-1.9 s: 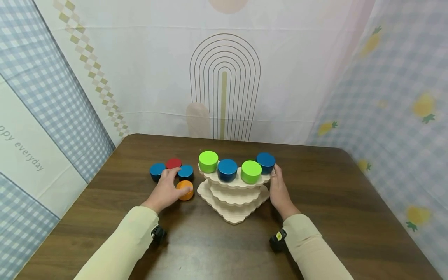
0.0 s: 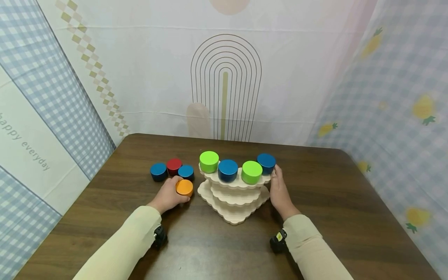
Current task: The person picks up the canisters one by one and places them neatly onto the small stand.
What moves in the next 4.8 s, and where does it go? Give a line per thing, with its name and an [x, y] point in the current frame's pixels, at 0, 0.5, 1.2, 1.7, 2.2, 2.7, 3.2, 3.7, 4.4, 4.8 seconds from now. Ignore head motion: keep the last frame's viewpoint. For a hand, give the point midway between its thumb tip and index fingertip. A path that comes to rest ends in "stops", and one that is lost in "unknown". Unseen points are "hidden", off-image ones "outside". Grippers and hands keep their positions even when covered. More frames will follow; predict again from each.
orange canister: [185, 189] [190, 188] [198, 188] [207, 187] [213, 187] [217, 188] stops
left hand: [188, 189] [193, 190] [201, 189] [210, 188] [216, 188] [220, 187] [223, 187] [213, 189] [181, 176] [167, 168]

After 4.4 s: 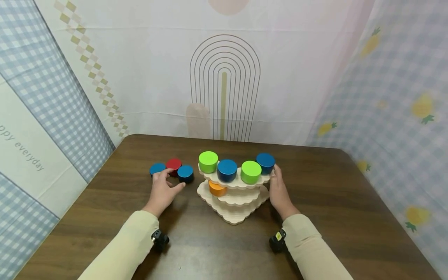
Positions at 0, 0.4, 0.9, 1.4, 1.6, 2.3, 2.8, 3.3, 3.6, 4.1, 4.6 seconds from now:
blue canister: [158, 170] [158, 170] [158, 170] [158, 171] [158, 171] [159, 171] [156, 172] [162, 170] [169, 170] [181, 175] [192, 185]
left hand: [180, 176] [166, 169] [159, 168] [159, 169] [160, 169] [160, 171] [157, 172] [164, 171] [172, 171] [183, 176] [194, 186]

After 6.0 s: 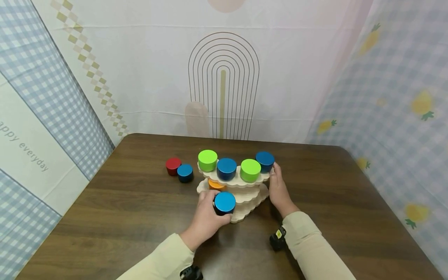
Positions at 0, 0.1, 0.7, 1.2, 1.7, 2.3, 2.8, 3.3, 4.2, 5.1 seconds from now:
blue canister: [225, 204] [227, 203] [236, 200] [240, 199] [242, 198] [246, 195] [247, 194] [249, 189] stops
left hand: [228, 206] [230, 206] [239, 202] [243, 201] [241, 200] [243, 202] [245, 198] [248, 194] [241, 198] [195, 180]

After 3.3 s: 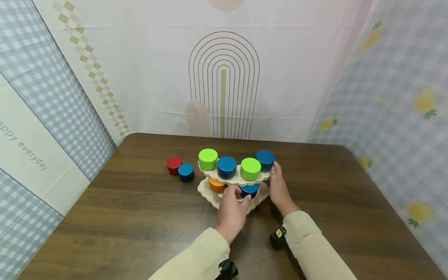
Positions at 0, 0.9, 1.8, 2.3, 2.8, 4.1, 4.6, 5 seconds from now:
left hand: [248, 194] [241, 199] [194, 179] [181, 172] [176, 167] stops

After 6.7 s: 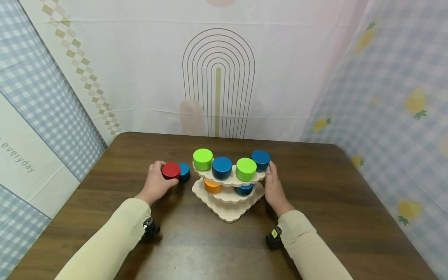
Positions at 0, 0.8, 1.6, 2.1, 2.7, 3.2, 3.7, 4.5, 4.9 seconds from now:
red canister: [171, 172] [189, 185] [201, 191] [203, 192] stops
left hand: [173, 172] [191, 186] [204, 192] [209, 193] [210, 192] [202, 189] [186, 176] [186, 168] [186, 167]

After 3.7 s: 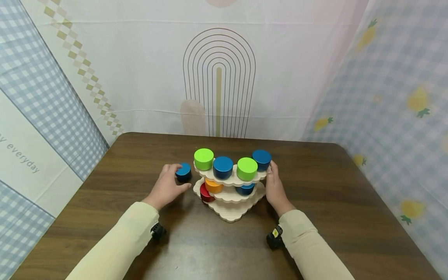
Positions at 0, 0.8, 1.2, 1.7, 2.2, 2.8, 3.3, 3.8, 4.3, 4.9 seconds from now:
blue canister: [183, 172] [183, 172] [185, 171] [184, 170] [182, 171] [178, 169] [179, 172] [183, 180] [196, 196] [210, 211]
left hand: [188, 176] [187, 168] [187, 167] [186, 170] [184, 172] [180, 170] [182, 172] [186, 182] [199, 198] [213, 214]

